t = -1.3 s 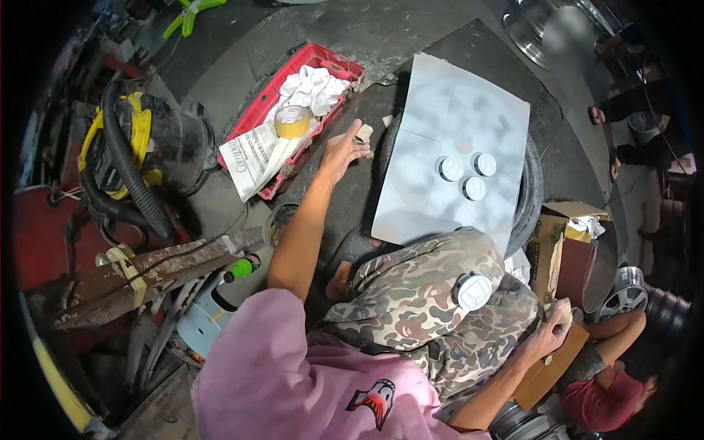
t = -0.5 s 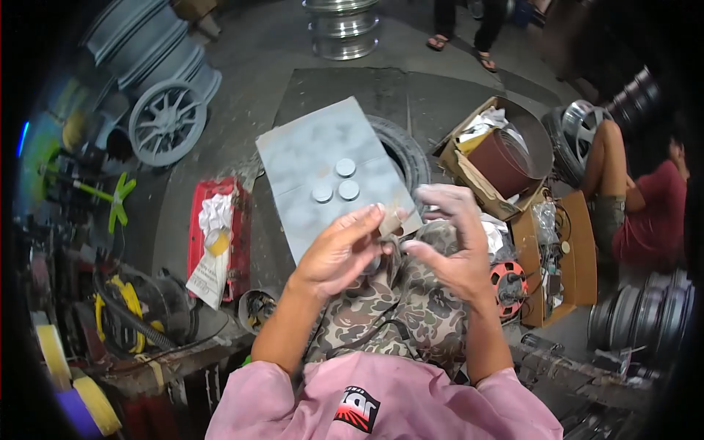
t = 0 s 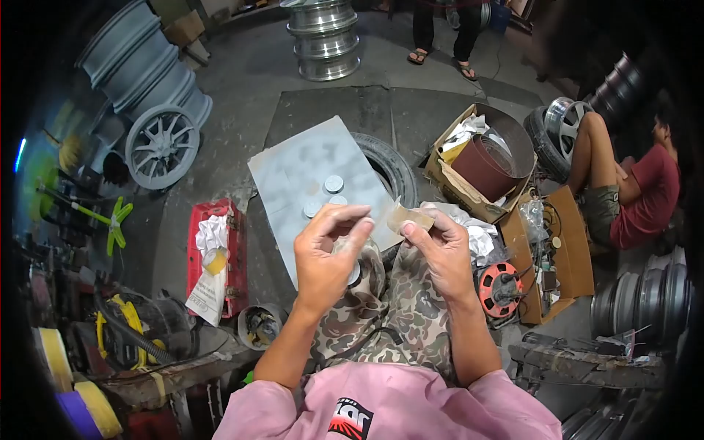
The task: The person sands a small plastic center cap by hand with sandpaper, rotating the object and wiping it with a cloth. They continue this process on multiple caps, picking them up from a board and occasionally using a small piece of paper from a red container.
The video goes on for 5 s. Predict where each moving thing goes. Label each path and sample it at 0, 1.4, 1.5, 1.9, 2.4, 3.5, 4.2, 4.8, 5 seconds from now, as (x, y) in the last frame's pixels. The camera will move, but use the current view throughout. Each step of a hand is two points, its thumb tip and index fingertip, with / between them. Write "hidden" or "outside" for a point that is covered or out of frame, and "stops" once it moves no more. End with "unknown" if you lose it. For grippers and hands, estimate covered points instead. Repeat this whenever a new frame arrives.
small grey and tan sandpaper piece: (409, 219) (369, 264) (366, 262) (357, 259) (338, 265) (352, 282) (386, 273) (510, 109) (477, 146)
left hand: (368, 226)/(366, 208) (342, 294)/(344, 252) (344, 296)/(348, 254) (340, 297)/(348, 255) (339, 297)/(345, 258) (348, 288)/(345, 248) (357, 275)/(335, 252) stops
right hand: (404, 227)/(399, 219) (363, 268)/(366, 262) (359, 266)/(362, 260) (357, 266)/(355, 256) (352, 285)/(335, 276) (355, 295)/(351, 277) (383, 274)/(386, 266) (505, 116)/(511, 113) (466, 147)/(472, 143)

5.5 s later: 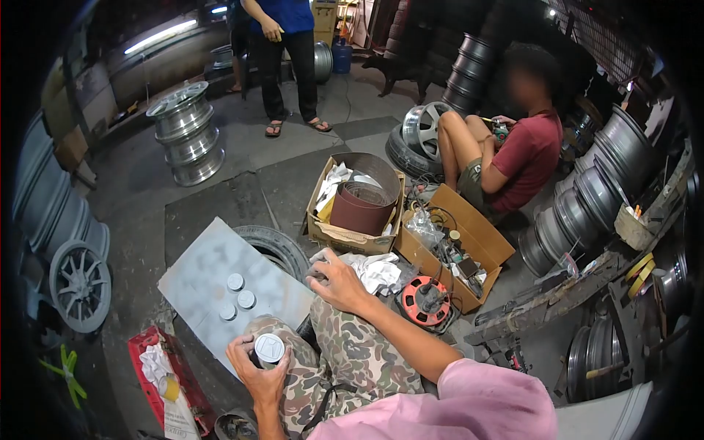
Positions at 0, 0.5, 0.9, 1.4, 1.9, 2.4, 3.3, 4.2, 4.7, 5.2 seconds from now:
small grey and tan sandpaper piece: (315, 272) (315, 271) (317, 271) (310, 285) (288, 337) (287, 341) (281, 319) (292, 313) (297, 313) (295, 330)
left hand: (283, 351)/(256, 346) (284, 352)/(255, 346) (284, 352)/(253, 347) (282, 352)/(248, 341) (281, 352)/(253, 343) (281, 351)/(258, 343) (281, 356)/(253, 337) (252, 338)/(246, 345) (274, 370)/(252, 340) (282, 354)/(254, 340)
right hand: (310, 282)/(313, 275) (311, 279)/(314, 272) (310, 279)/(313, 272) (308, 291)/(309, 284) (283, 342)/(288, 337) (280, 344)/(281, 335) (278, 323)/(276, 311) (292, 323)/(287, 308) (292, 319)/(291, 306) (291, 336)/(291, 332)

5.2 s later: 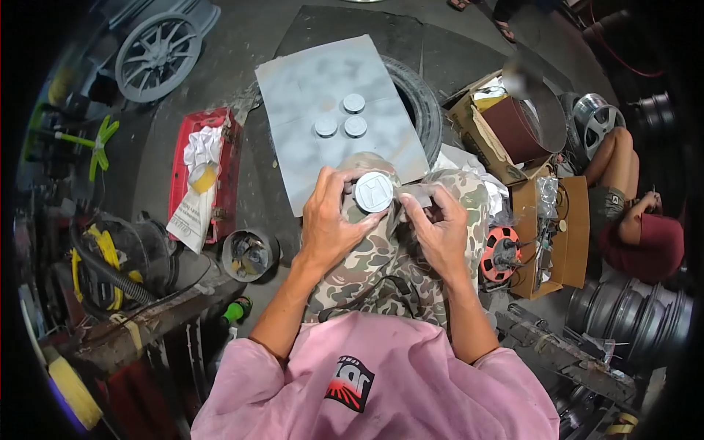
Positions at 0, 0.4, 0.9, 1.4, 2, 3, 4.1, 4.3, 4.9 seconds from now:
small grey and tan sandpaper piece: (415, 196) (397, 190) (407, 202) (400, 197) (392, 200) (395, 199) (393, 200) (394, 216) (408, 204)
left hand: (379, 212)/(361, 176) (378, 210)/(366, 174) (376, 211)/(367, 174) (376, 212)/(362, 177) (379, 204)/(365, 176) (362, 226)/(381, 176) (377, 222)/(379, 178) (380, 217)/(368, 183) (376, 217)/(368, 179)
right hand: (406, 199)/(408, 195) (386, 189)/(396, 188) (394, 198)/(403, 194) (389, 196)/(395, 192) (381, 200)/(391, 197) (392, 204)/(392, 192) (385, 204)/(394, 206) (385, 214)/(396, 219) (396, 200)/(403, 204)

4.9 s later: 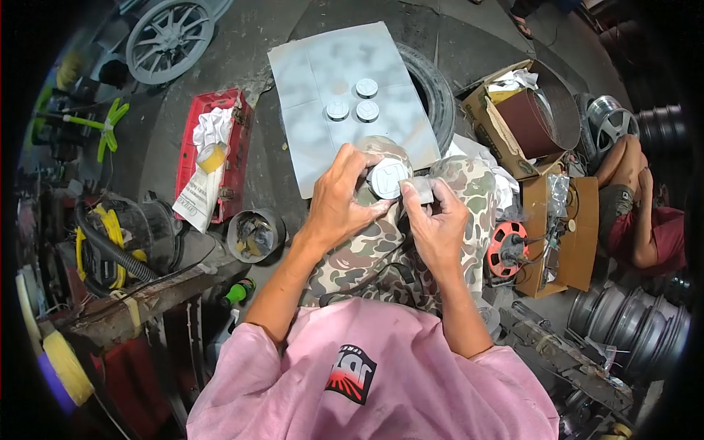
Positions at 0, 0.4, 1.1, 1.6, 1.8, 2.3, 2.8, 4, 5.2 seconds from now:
small grey and tan sandpaper piece: (418, 189) (416, 183) (413, 185) (412, 177) (411, 176) (418, 185) (410, 180) (399, 185) (396, 176)
left hand: (384, 201)/(377, 161) (384, 200)/(381, 160) (366, 209)/(391, 162) (371, 207)/(394, 158) (373, 206)/(398, 158) (365, 206)/(391, 160) (366, 208)/(393, 162) (378, 198)/(384, 156) (382, 188)/(381, 158)
right hand: (406, 184)/(413, 189) (405, 182)/(414, 188) (404, 189)/(411, 178) (401, 178)/(413, 180) (400, 176)/(411, 184) (407, 188)/(414, 181) (404, 181)/(412, 172) (399, 198)/(400, 185) (386, 174)/(399, 176)

